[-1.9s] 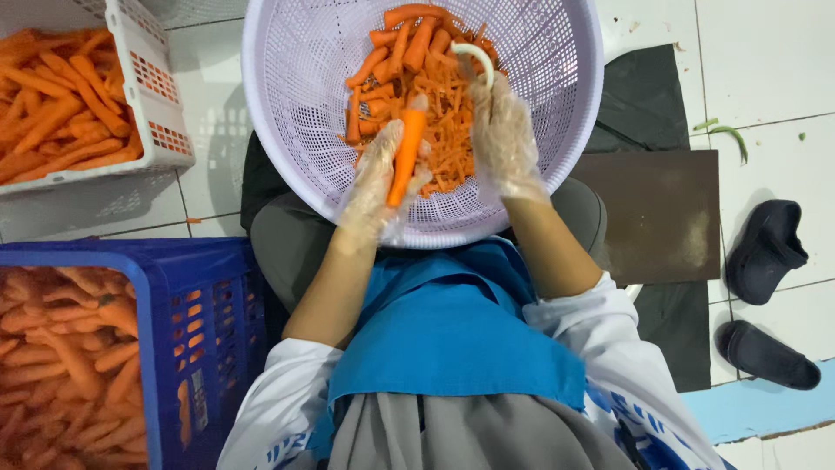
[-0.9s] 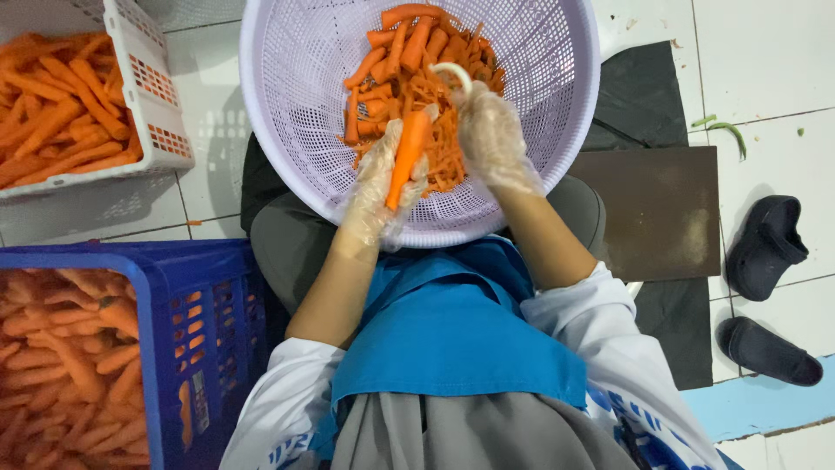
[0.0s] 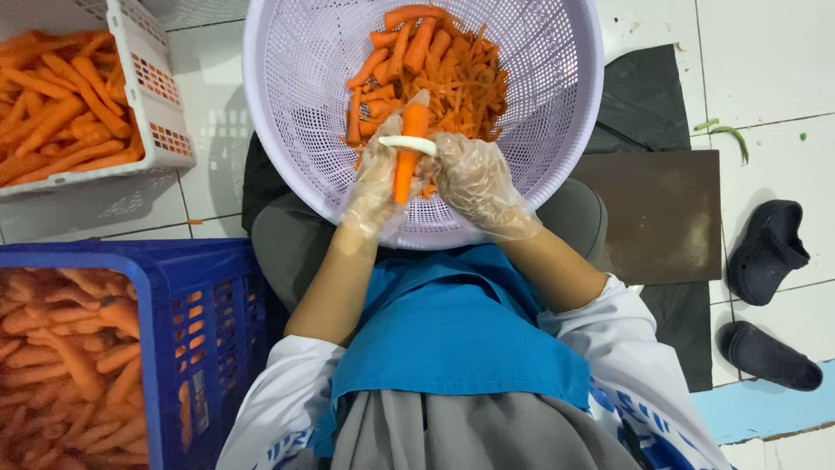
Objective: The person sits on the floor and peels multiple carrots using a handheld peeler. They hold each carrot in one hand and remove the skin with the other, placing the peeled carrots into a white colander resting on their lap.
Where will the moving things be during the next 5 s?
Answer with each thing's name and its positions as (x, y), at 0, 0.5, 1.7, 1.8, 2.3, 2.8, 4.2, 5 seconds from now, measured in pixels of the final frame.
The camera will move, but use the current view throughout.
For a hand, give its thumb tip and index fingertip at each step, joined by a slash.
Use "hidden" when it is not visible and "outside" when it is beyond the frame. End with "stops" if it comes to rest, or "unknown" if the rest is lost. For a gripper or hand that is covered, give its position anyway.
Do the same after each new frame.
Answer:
white handheld peeler: (412, 145) (463, 76) (644, 276) (629, 293) (633, 253) (640, 191) (396, 131) (451, 69)
white-handled knife: hidden hidden (640, 273) (644, 285) (646, 337) (603, 252) (357, 105) (357, 105)
tapered carrot: (410, 153) (412, 145) (412, 171) (423, 168) (452, 150) (140, 53) hidden hidden
slender carrot: hidden hidden hidden hidden hidden hidden (399, 142) (377, 149)
left hand: (387, 123)/(413, 107) (390, 122)/(423, 127) (421, 187)/(397, 172) (430, 182)/(405, 168) (457, 164)/(441, 151) (174, 32)/(184, 36) (385, 122)/(407, 124) (363, 138)/(405, 136)
right hand: (433, 159)/(436, 140) (468, 99)/(466, 103) (624, 281)/(641, 295) (614, 296)/(628, 308) (599, 335)/(613, 348) (564, 233)/(573, 233) (416, 140)/(420, 139) (445, 93)/(449, 109)

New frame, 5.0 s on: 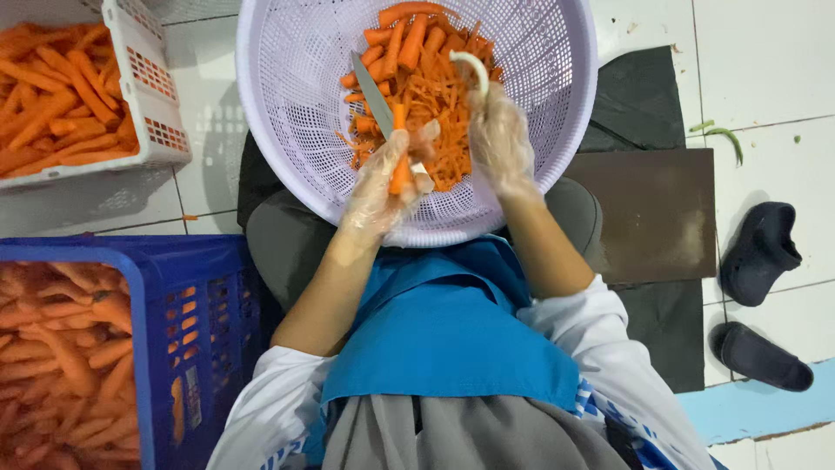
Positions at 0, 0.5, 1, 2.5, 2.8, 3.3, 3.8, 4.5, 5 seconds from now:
white handheld peeler: (474, 70) (467, 71) (454, 73) (416, 146) (478, 61) (478, 55) (482, 128) (430, 117) (414, 141)
slender carrot: (399, 149) (405, 146) (410, 144) (415, 139) (415, 135) (421, 154) (406, 121) (414, 164) (413, 154)
left hand: (387, 137)/(426, 136) (383, 139)/(415, 156) (385, 139)/(417, 146) (394, 133)/(420, 135) (384, 134)/(420, 136) (400, 142)/(426, 142) (389, 112)/(383, 78) (399, 121)/(422, 123) (397, 121)/(416, 111)
right hand: (467, 94)/(469, 110) (465, 96)/(463, 105) (464, 101)/(465, 112) (434, 141)/(444, 140) (475, 84)/(472, 101) (468, 88)/(459, 95) (430, 143)/(433, 157) (452, 128)/(458, 133) (436, 157)/(441, 156)

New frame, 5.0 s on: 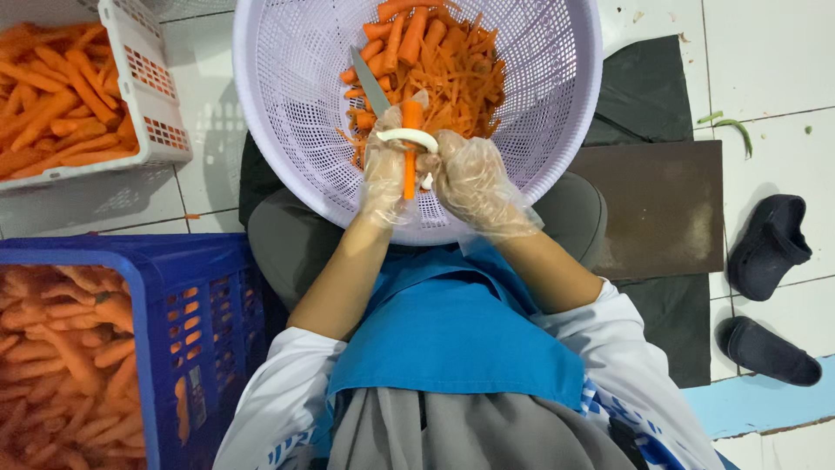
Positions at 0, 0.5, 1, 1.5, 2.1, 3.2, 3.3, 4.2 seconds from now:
white handheld peeler: (411, 137) (464, 66) (416, 137) (449, 80) (418, 140) (435, 109) (413, 136) (466, 60)
slender carrot: (411, 150) (422, 149) (414, 151) (426, 160) (414, 149) stops
left hand: (394, 117)/(414, 106) (404, 117)/(429, 112) (393, 116)/(421, 102) (415, 120)/(436, 126) (398, 120)/(413, 99) (393, 123)/(421, 112) (390, 119)/(421, 117) (400, 123)/(424, 122)
right hand: (434, 153)/(439, 152) (460, 88)/(448, 98) (432, 149)/(439, 151) (434, 118)/(429, 112) (434, 160)/(445, 154) (450, 124)/(455, 122) (436, 147)/(441, 141) (468, 85)/(472, 99)

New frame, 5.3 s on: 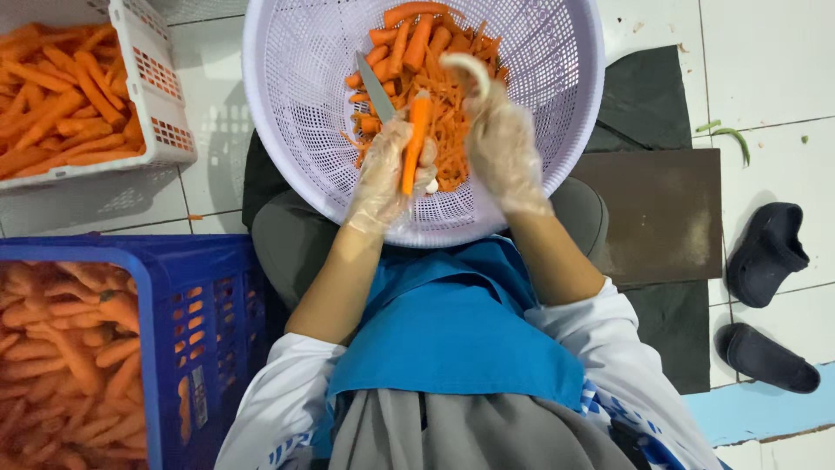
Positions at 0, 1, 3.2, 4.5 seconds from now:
white handheld peeler: (470, 72) (407, 135) (484, 56) (468, 62)
left hand: (404, 126)/(423, 112) (382, 118)/(405, 104) outside (396, 127)/(424, 135)
right hand: (473, 96)/(473, 102) (427, 151)/(428, 143) (483, 76)/(490, 88) (470, 82)/(480, 87)

